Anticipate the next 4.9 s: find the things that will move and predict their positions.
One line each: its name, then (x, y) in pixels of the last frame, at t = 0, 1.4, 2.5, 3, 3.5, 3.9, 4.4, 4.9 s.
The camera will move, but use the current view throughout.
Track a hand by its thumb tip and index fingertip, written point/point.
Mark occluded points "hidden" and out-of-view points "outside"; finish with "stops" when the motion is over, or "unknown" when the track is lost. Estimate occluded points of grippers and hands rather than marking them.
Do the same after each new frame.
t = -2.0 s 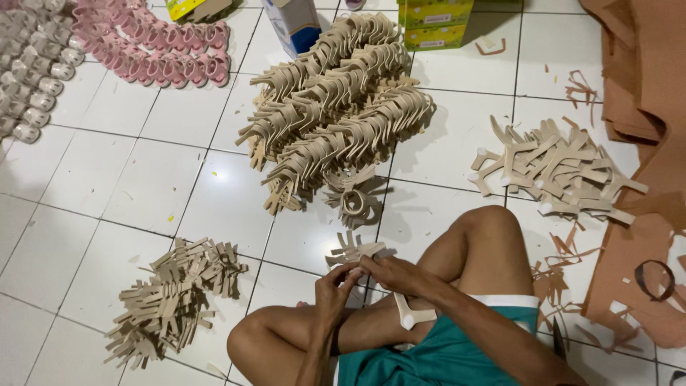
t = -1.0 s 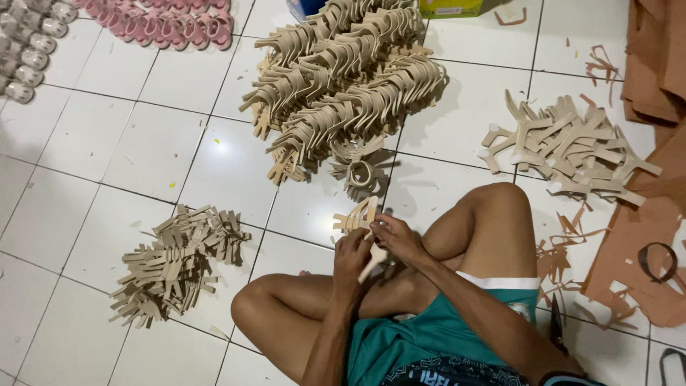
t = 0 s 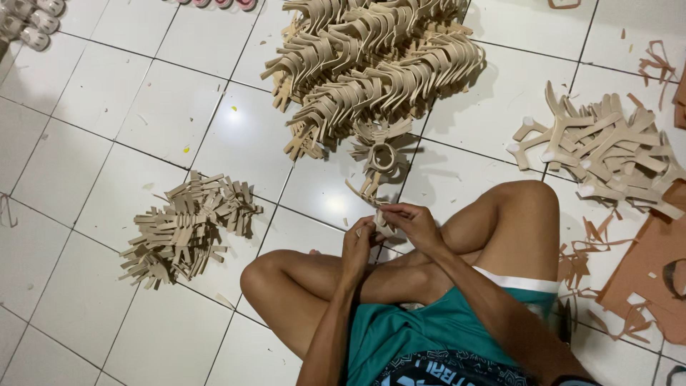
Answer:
beige sandal upper with ankle strap: (373, 206) (383, 144) stops
beige Y-shaped ankle strap: hidden hidden (417, 224) (422, 227) (423, 226) (417, 240) (424, 256) (436, 249)
left hand: (370, 222)/(381, 218) (352, 220)/(364, 218) (454, 265)/(464, 261) (512, 310)/(523, 295) (562, 367)/(586, 345) (520, 344)/(538, 320) (380, 215)/(384, 214) (277, 196)/(269, 188)
right hand: (386, 215)/(381, 208) (431, 136)/(434, 127) (404, 184)/(393, 180) (401, 178)/(395, 173) (399, 178)/(395, 172) (398, 191)/(395, 183) (385, 221)/(386, 211) (399, 204)/(398, 204)

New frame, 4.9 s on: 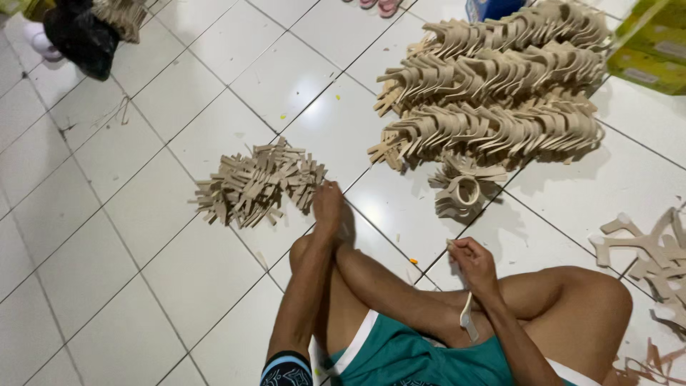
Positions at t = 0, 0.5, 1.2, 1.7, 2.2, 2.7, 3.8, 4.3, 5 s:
beige Y-shaped ankle strap: (468, 306) (456, 303) (457, 298) (451, 309) (448, 315) (447, 316) (447, 317) (448, 318) (452, 292)
beige multi-strap sandal upper: hidden hidden (345, 181) (423, 223) (432, 236) (429, 249) (426, 249) (429, 235) (431, 231)
left hand: (338, 190)/(334, 180) (318, 189)/(319, 176) (334, 196)/(328, 199) (417, 246)/(417, 231) (419, 256)/(420, 249) (419, 273)/(424, 263) (421, 269)/(423, 254) (414, 252)/(410, 243) (436, 282)/(444, 257)
right hand: (448, 246)/(446, 245) (439, 246)/(435, 240) (437, 236)/(433, 232) (434, 249)/(429, 243) (429, 263)/(428, 256) (424, 279)/(427, 274) (427, 274)/(427, 265) (418, 264)/(420, 244) (444, 240)/(441, 235)

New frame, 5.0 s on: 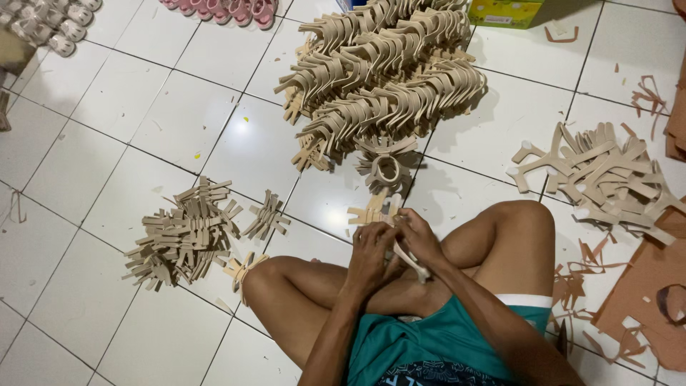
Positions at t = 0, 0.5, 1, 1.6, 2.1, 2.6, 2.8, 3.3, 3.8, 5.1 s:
beige Y-shaped ankle strap: (408, 261) (406, 255) (389, 237) (392, 238) (386, 246) (390, 168) stops
beige multi-strap sandal upper: (374, 212) (377, 209) (376, 206) (375, 208) (378, 222) (385, 147) stops
beige Y-shaped ankle strap: hidden hidden hidden hidden hidden hidden hidden (537, 164) (451, 210) (415, 252)
left hand: (396, 256)/(395, 231) (389, 242)/(391, 234) (385, 239)/(382, 243) (384, 238)/(386, 233) (377, 233)/(385, 237) (357, 224)/(370, 221) (360, 229)/(369, 226) (360, 234)/(366, 231) (364, 232)/(365, 227) (273, 200)/(261, 187)
right hand: (393, 215)/(389, 211) (405, 209)/(397, 213) (401, 221)/(394, 218) (395, 229)/(395, 222) (392, 239)/(388, 226) (395, 162)/(400, 152) (409, 168)/(413, 157) (534, 157)/(558, 152) (440, 193)/(444, 175) (390, 217)/(389, 208)

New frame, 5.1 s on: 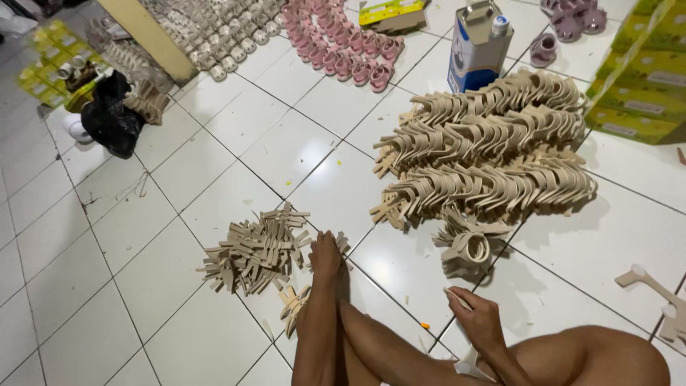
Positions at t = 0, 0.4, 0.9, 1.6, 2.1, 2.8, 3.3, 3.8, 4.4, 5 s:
beige multi-strap sandal upper: (337, 249) (341, 258) (381, 268) (422, 273) (428, 282) (436, 292) (432, 295) (424, 306) (429, 303) (429, 300)
beige Y-shaped ankle strap: (471, 348) (465, 345) (468, 339) (468, 350) (468, 354) (471, 362) (486, 364) (486, 372) (482, 385) (466, 381)
left hand: (336, 242)/(329, 226) (338, 254)/(326, 248) (373, 262)/(373, 261) (419, 296)/(417, 282) (424, 300)/(424, 293) (425, 304)/(420, 295) (431, 306)/(426, 305) (429, 310)/(430, 307) (426, 326)/(427, 314) (428, 324)/(427, 310)
right hand: (450, 299)/(451, 289) (448, 294)/(449, 285) (452, 284)/(454, 280) (437, 299)/(433, 295) (435, 300)/(426, 296) (434, 312)/(435, 305) (437, 313)/(441, 308) (437, 320)/(436, 318) (444, 330)/(440, 323) (435, 322)/(434, 312)

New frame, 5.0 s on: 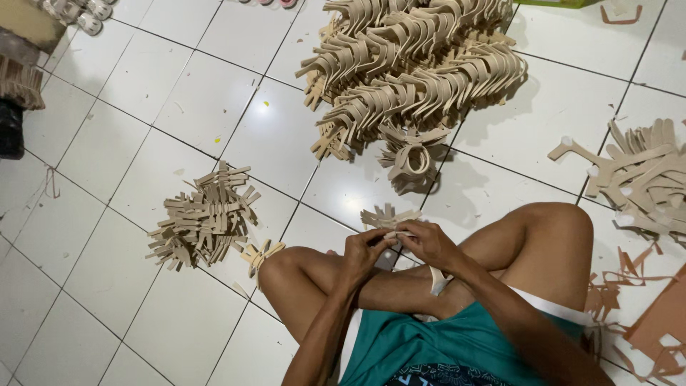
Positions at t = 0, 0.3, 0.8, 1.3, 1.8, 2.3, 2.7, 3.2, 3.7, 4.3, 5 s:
beige multi-strap sandal upper: (389, 220) (385, 211) (386, 213) (382, 213) (382, 217) (382, 194) (380, 208) (432, 107) (411, 137) stops
beige Y-shaped ankle strap: (436, 278) (429, 277) (427, 274) (412, 259) (384, 246) (387, 228) (393, 232) (425, 151) (413, 162) stops
beige Y-shaped ankle strap: (587, 157) (587, 157) (587, 157) (587, 157) (587, 157) (587, 157) (587, 157) (587, 157) (587, 157) (588, 162) (411, 273)
left hand: (393, 241)/(390, 228) (383, 230)/(385, 219) (375, 227)/(367, 226) (402, 251)/(405, 231) (394, 246)/(394, 239) (384, 232)/(388, 223) (381, 233)/(388, 228) (366, 221)/(380, 213) (371, 228)/(379, 221) (372, 232)/(379, 226) (380, 222)/(379, 213)
right hand: (400, 237)/(397, 228) (394, 234)/(394, 226) (388, 235)/(386, 220) (398, 220)/(391, 216) (397, 218)/(394, 213) (399, 218)/(395, 207) (394, 223)/(395, 209) (440, 143)/(442, 127) (512, 135)/(519, 127) (600, 156)/(655, 160) (404, 237)/(408, 236)

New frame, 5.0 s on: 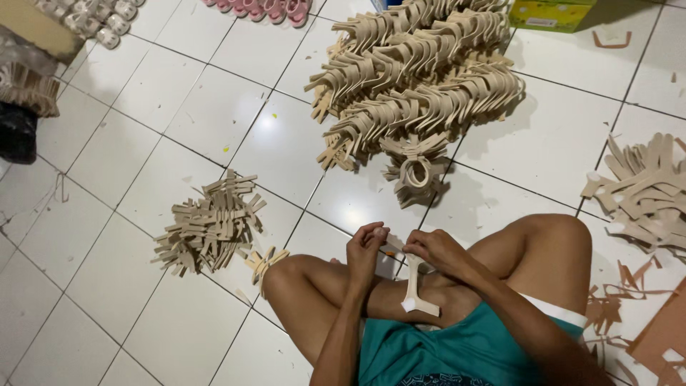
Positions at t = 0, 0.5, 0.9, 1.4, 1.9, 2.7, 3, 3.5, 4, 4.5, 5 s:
beige multi-strap sandal upper: (265, 264) (265, 264) (265, 264) (268, 257) (250, 253) (377, 211) (387, 217) (390, 221) (389, 218) (399, 218) (391, 224)
beige Y-shaped ankle strap: (413, 281) (422, 273) (430, 273) (433, 271) (440, 266) (440, 283) (450, 285) (450, 291) (438, 291) (436, 279) (405, 256)
left hand: (382, 231)/(381, 222) (389, 220)/(388, 217) (395, 224)/(387, 217) (278, 259)/(274, 260) (251, 243)/(253, 243) (378, 235)/(377, 227) (385, 244)/(384, 235) (388, 249)/(386, 238) (380, 238)/(381, 232) (367, 236)/(358, 238) (405, 257)/(407, 243)
right hand: (406, 246)/(409, 245) (387, 232)/(388, 214) (399, 230)/(399, 223) (404, 225)/(404, 223) (407, 217)/(405, 215) (398, 237)/(393, 233) (396, 245)/(394, 236) (400, 255)/(401, 247) (386, 252)/(386, 236) (395, 242)/(397, 230) (401, 227)/(395, 226)

